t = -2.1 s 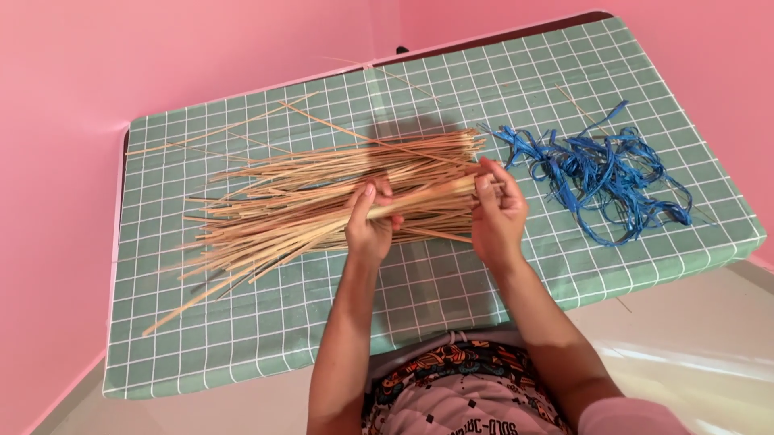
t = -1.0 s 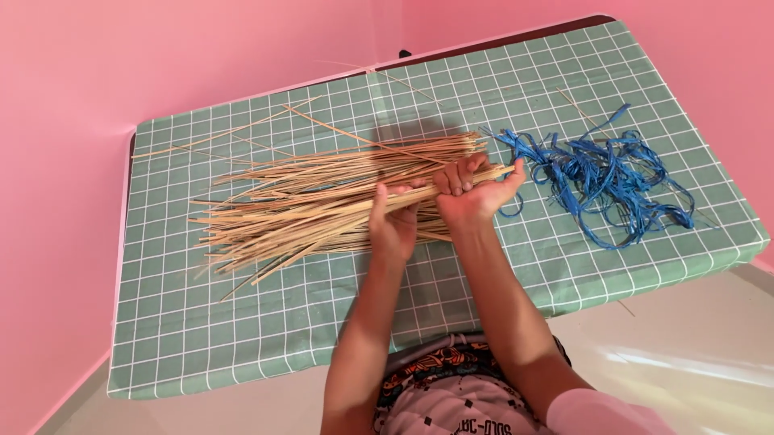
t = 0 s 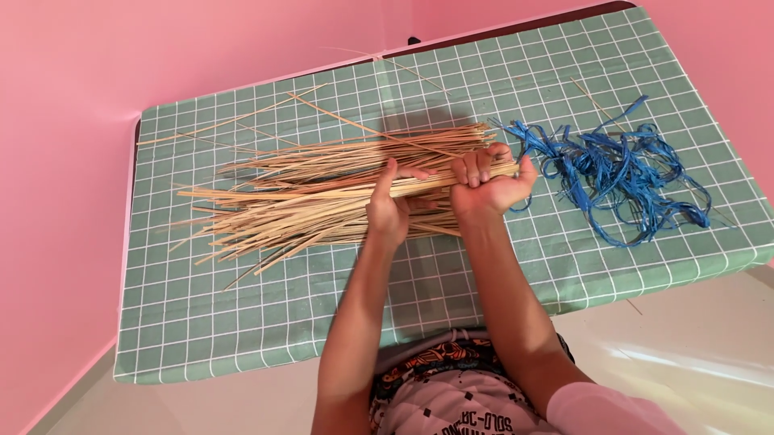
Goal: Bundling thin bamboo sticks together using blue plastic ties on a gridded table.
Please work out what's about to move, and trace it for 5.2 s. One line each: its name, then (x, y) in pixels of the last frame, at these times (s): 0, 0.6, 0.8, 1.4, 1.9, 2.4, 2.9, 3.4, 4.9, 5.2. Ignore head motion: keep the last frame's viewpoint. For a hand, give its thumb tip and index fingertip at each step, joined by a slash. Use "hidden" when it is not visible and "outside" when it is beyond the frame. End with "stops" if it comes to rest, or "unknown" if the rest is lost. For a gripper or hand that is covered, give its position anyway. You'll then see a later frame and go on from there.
bundle of thin bamboo sticks: (357, 197) (345, 199) (317, 199) (306, 211) (313, 215) (311, 210) (313, 209) (307, 210) (309, 218) (300, 214)
left hand: (391, 160)/(426, 175) (387, 168)/(417, 175) (345, 171)/(372, 175) (343, 183)/(371, 188) (362, 182)/(385, 169) (348, 181)/(374, 183) (345, 178)/(368, 187) (339, 180)/(363, 187) (345, 184)/(370, 192) (331, 184)/(358, 189)
right hand: (526, 157)/(494, 152) (499, 157)/(472, 150) (483, 145)/(469, 129) (434, 170)/(438, 169) (449, 165)/(443, 167) (461, 168)/(464, 157) (464, 179)/(456, 169) (452, 181)/(449, 180) (459, 169)/(454, 166) (460, 172)/(451, 160)

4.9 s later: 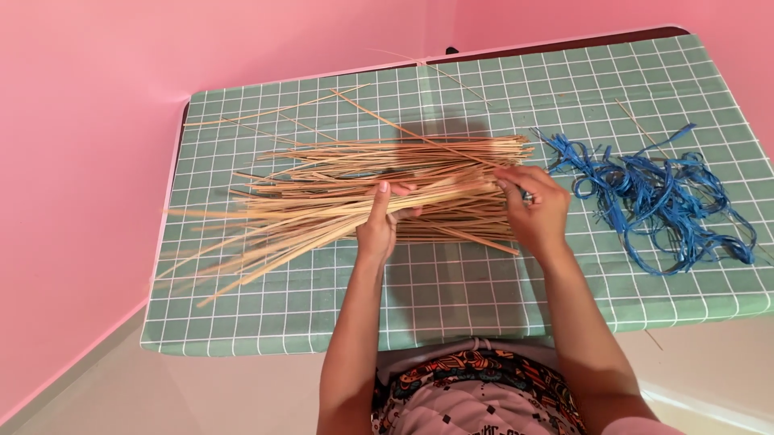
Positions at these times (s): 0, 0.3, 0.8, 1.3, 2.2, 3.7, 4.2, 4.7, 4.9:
left hand: (384, 183)/(407, 193) (369, 181)/(395, 190) (378, 182)/(399, 192) (389, 187)/(410, 190) (379, 185)/(390, 187) (376, 183)/(387, 187) (379, 187)/(393, 191) (386, 193)/(403, 192) (388, 191)/(405, 189)
right hand: (499, 179)/(494, 176) (498, 182)/(491, 170) (473, 180)/(471, 178) (478, 165)/(475, 166) (508, 175)/(517, 159) (510, 186)/(510, 184) (492, 183)/(488, 184) (526, 173)/(517, 175) (529, 168)/(518, 167)

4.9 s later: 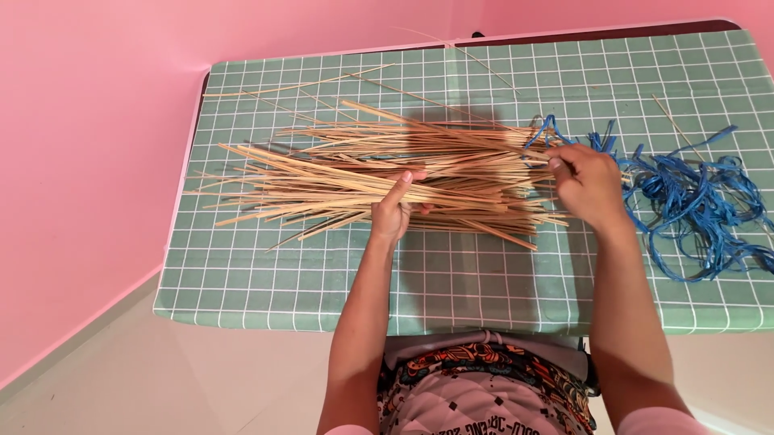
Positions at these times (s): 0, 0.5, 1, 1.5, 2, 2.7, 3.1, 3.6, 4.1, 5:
left hand: (408, 175)/(424, 173) (402, 172)/(419, 167) (405, 176)/(415, 174) (387, 165)/(401, 166) (405, 171)/(416, 172) (408, 173)/(416, 172) (395, 170)/(398, 170) (402, 177)/(409, 176) (413, 176)/(419, 164) (412, 175)/(418, 170)
right hand: (554, 161)/(543, 159) (589, 151)/(578, 138) (501, 182)/(481, 180) (532, 169)/(553, 134) (484, 198)/(481, 166) (484, 197)/(477, 167) (487, 191)/(489, 189) (515, 167)/(511, 169) (546, 161)/(533, 154) (496, 183)/(482, 173)

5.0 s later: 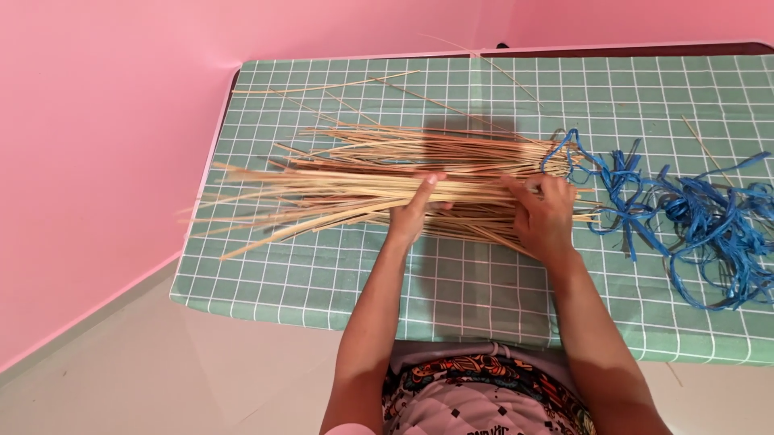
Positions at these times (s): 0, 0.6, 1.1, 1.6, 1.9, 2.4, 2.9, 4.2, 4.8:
left hand: (432, 180)/(438, 175) (419, 178)/(420, 173) (415, 173)/(423, 172) (423, 185)/(435, 187) (428, 183)/(437, 177) (417, 179)/(421, 176) (433, 180)/(437, 179) (429, 190)/(434, 185) (412, 174)/(417, 172)
right hand: (517, 193)/(503, 182) (535, 185)/(555, 155) (513, 195)/(516, 178) (528, 180)/(522, 182) (552, 182)/(533, 180) (558, 182)/(604, 151) (514, 200)/(523, 157) (492, 190)/(476, 189) (555, 183)/(549, 168)

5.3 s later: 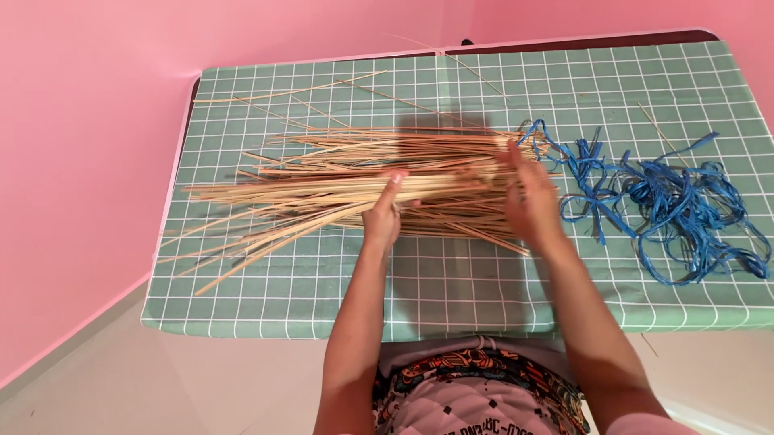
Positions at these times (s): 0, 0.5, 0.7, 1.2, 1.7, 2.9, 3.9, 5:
bundle of thin bamboo sticks: (353, 193) (352, 190) (352, 195) (349, 194) (344, 195) (348, 193) (316, 164) (335, 193)
left hand: (398, 189)/(401, 185) (387, 176)/(392, 179) (387, 175)/(402, 187) (399, 175)/(405, 160) (391, 176)/(405, 160) (396, 171)/(404, 172) (354, 148)/(368, 155) (379, 169)/(391, 174)
right hand: (515, 182)/(504, 140) (494, 170)/(489, 172) (510, 168)/(502, 168) (530, 159)/(520, 154) (541, 170)/(526, 165) (484, 203)/(499, 149) (516, 83)/(518, 69) (518, 104)/(514, 106)

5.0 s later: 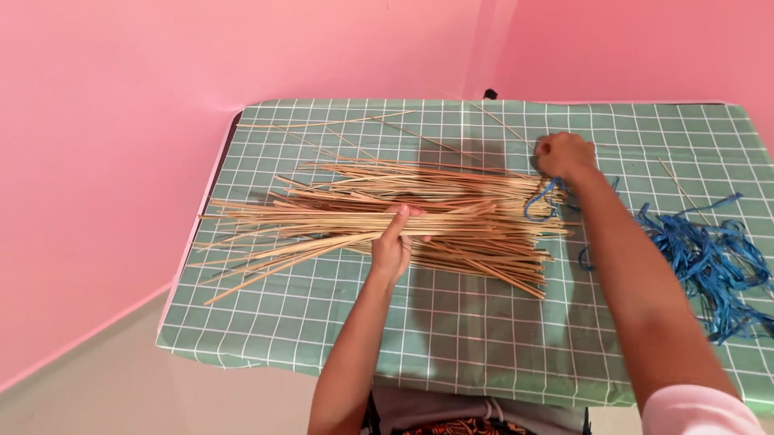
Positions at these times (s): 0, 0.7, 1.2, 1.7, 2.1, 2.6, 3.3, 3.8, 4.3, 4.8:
bundle of thin bamboo sticks: (360, 226) (378, 236) (374, 236) (377, 239) (372, 236) (376, 236) (373, 233) (377, 238) stops
left hand: (404, 207)/(415, 213) (427, 221)/(436, 222) (429, 229)/(440, 223) (421, 221)/(433, 223) (405, 215)/(421, 222) (417, 223)/(432, 222) (421, 231)/(427, 231) (425, 223)/(431, 222) (428, 224)/(434, 224) (435, 228)/(439, 229)
right hand: (541, 154)/(537, 155) (544, 166)/(537, 160) (482, 227)/(473, 232) (515, 231)/(515, 213) (510, 242)/(510, 226) (520, 219)/(520, 223) (483, 230)/(484, 224) (523, 261)/(530, 226) (510, 267)/(509, 224) (471, 262)/(470, 219)

